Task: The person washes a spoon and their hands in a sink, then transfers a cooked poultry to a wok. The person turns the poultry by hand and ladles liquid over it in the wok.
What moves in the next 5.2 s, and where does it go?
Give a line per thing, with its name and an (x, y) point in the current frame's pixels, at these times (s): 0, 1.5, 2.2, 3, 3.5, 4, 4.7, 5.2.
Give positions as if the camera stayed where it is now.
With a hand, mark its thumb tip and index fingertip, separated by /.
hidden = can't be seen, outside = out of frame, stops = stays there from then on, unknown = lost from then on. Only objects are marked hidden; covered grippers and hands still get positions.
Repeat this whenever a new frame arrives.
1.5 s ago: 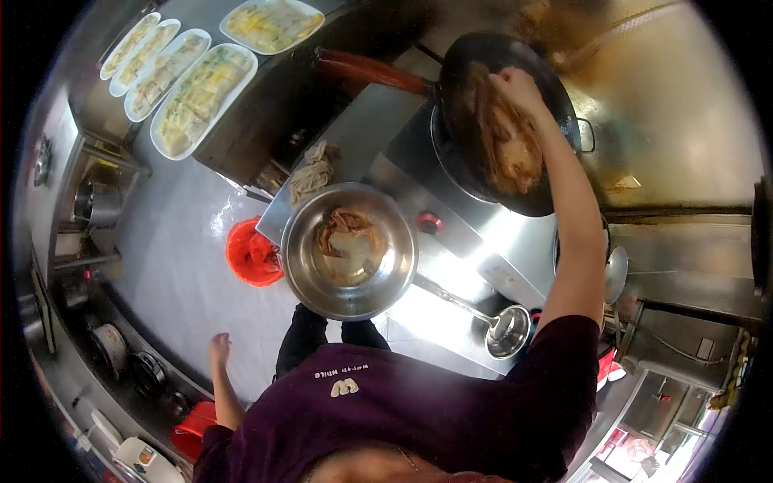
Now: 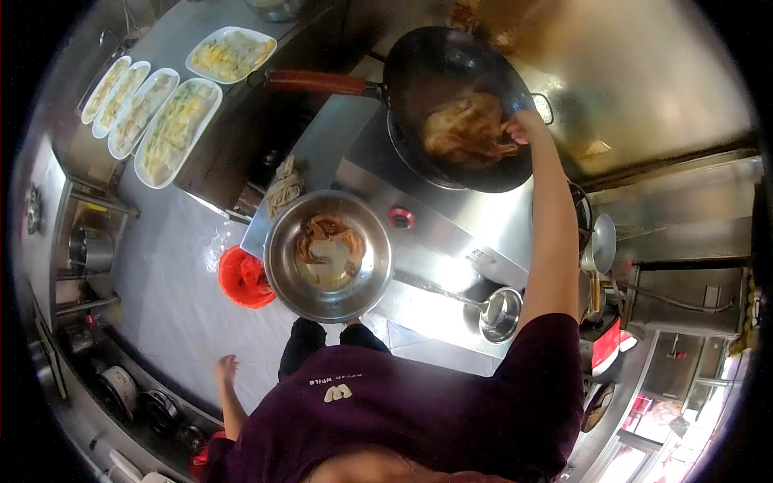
whole browned poultry: (466, 128) (459, 119) (468, 109) (494, 106) (506, 130) (466, 110) stops
left hand: (231, 356)/(234, 356) (239, 364)/(244, 364) (241, 356)/(246, 354) (239, 349)/(243, 349) (241, 331)/(245, 332) (241, 331)/(244, 331) (235, 334)/(240, 335) (231, 327)/(235, 328)
right hand: (512, 114)/(509, 118) (476, 136)/(474, 126) (453, 148)/(440, 132) (536, 90)/(536, 77) (546, 154)/(548, 143) (551, 184)/(562, 168) (549, 143)/(561, 123) (604, 196)/(615, 177)

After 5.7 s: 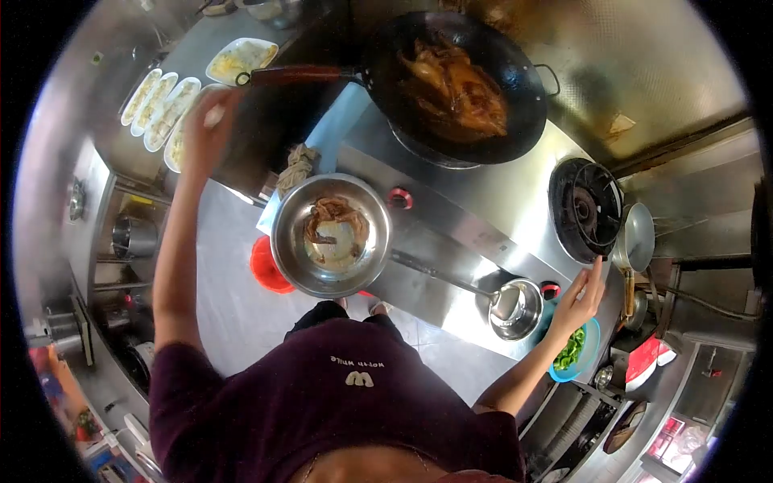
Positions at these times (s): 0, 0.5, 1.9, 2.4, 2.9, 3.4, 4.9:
whole browned poultry: (459, 88) (462, 90) (443, 95) (437, 91) (458, 87) (458, 87) (456, 99)
left hand: (234, 105)/(237, 97) (411, 55)/(409, 52) (166, 197)/(165, 191) (173, 274)/(173, 272) (168, 268)/(168, 266) (188, 223)/(187, 219) (390, 83)/(386, 72)
right hand: (587, 272)/(601, 257) (579, 317)/(593, 306) (527, 185)/(531, 171) (429, 45)/(420, 45) (473, 26)/(467, 15) (564, 165)/(565, 149) (562, 291)/(571, 277)

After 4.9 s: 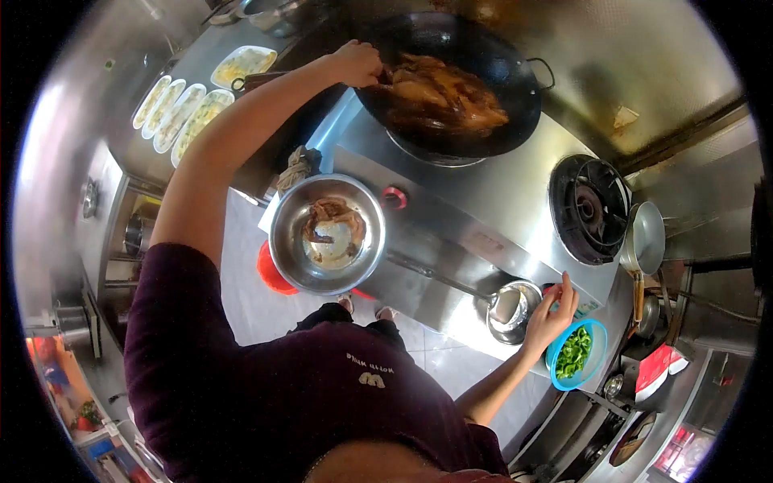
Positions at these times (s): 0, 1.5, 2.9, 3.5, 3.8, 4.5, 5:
whole browned poultry: (444, 95) (450, 90) (446, 84) (434, 103) (430, 94) (476, 102) (449, 99)
left hand: (377, 83)/(374, 72) (394, 31)/(385, 27) (211, 273)/(211, 274) (221, 258)/(221, 259) (220, 276)/(220, 277) stops
right hand: (557, 290)/(566, 275) (550, 299)/(558, 285) (393, 102)/(392, 99) (506, 115)/(514, 116) (435, 126)/(456, 127) (547, 85)/(556, 74) (492, 139)/(506, 130)

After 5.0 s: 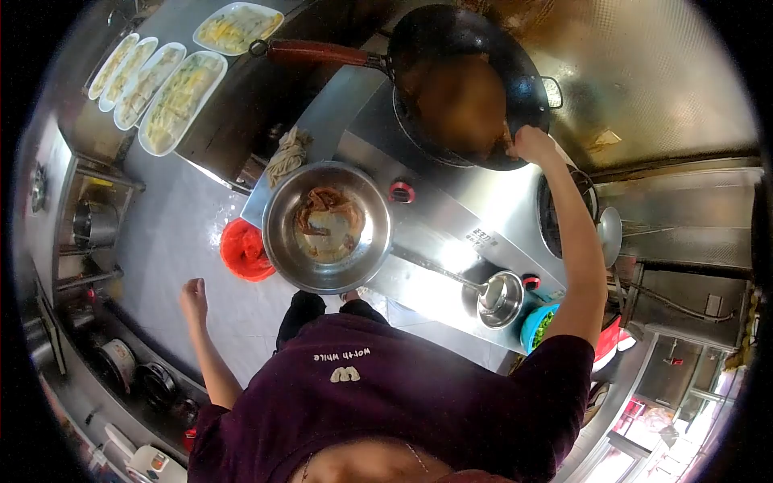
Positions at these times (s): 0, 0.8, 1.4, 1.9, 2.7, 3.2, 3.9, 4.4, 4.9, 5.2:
whole browned poultry: (471, 103) (487, 96) (464, 100) (466, 100) (467, 96) (481, 107) (473, 108) (498, 124) (485, 110) (482, 107)
left hand: (200, 280)/(199, 281) (201, 281)/(200, 282) (201, 275)/(200, 275) (208, 274)/(207, 274) (204, 282)/(203, 283) (205, 267)/(203, 267) (217, 265)/(215, 265) (406, 133)/(400, 125) (437, 123)/(431, 108) (437, 85)/(431, 73)
right hand: (512, 153)/(523, 145) (549, 91)/(552, 90) (522, 135)/(529, 136) (499, 145)/(507, 147) (521, 129)/(532, 129) (531, 102)/(538, 107) (500, 139)/(512, 142) (581, 207)/(585, 197) (599, 302)/(600, 294) (593, 306)/(593, 297)

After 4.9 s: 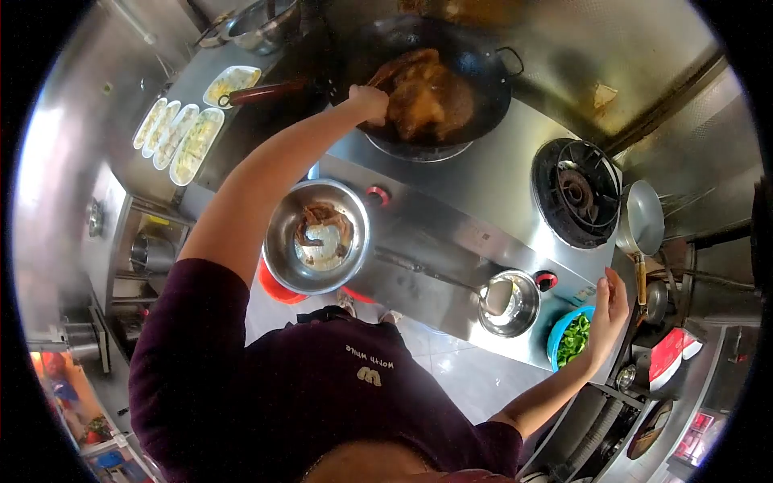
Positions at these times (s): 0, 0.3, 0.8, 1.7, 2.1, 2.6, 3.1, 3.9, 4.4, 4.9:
whole browned poultry: (417, 95) (411, 93) (418, 92) (413, 97) (399, 95) (404, 90) (408, 95) (376, 85) (401, 86) (396, 83)
left hand: (377, 121)/(373, 110) (362, 88)/(360, 80) (388, 74)/(383, 69) (358, 99)/(343, 98) (209, 206)/(206, 209) (192, 254)/(193, 257) (202, 248)/(204, 250) (202, 258)/(204, 262) (204, 244)/(205, 246) (212, 239)/(213, 242)
right hand: (605, 280)/(607, 270) (601, 288)/(603, 278) (580, 288)/(580, 280) (552, 284)/(553, 276) (419, 142)/(435, 143) (415, 131)/(431, 117) (438, 117)/(461, 118) (373, 119)/(393, 115) (408, 124)/(429, 118) (388, 130)/(409, 122)

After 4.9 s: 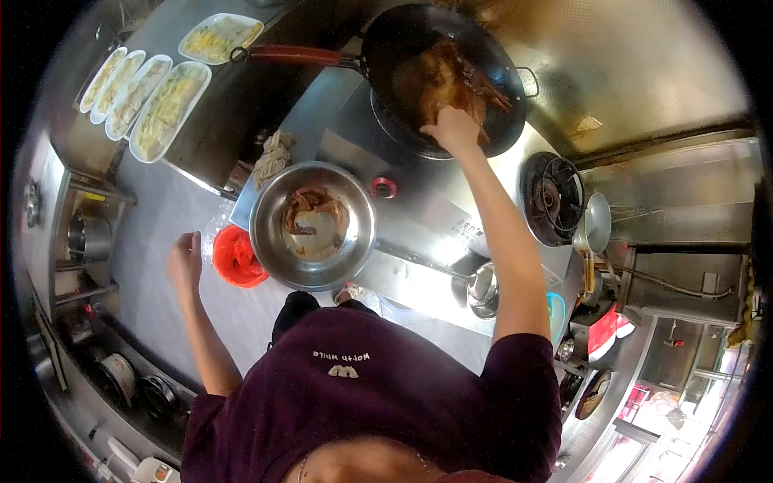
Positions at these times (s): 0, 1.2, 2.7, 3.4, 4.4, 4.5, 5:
whole browned poultry: (453, 88) (452, 96) (466, 102) (451, 92) (462, 107) (470, 111) (444, 98)
left hand: (195, 235)/(192, 237) (183, 252)/(180, 254) (437, 125)/(439, 128) (394, 98)/(389, 84) (441, 129)/(438, 123) (454, 132)/(443, 128) (391, 63)/(384, 56)
right hand: (426, 130)/(446, 126) (513, 109)/(512, 110) (575, 295)/(577, 293) (574, 282)/(576, 279) (568, 284)/(571, 280) (569, 279)/(571, 276) (551, 245)/(553, 240)

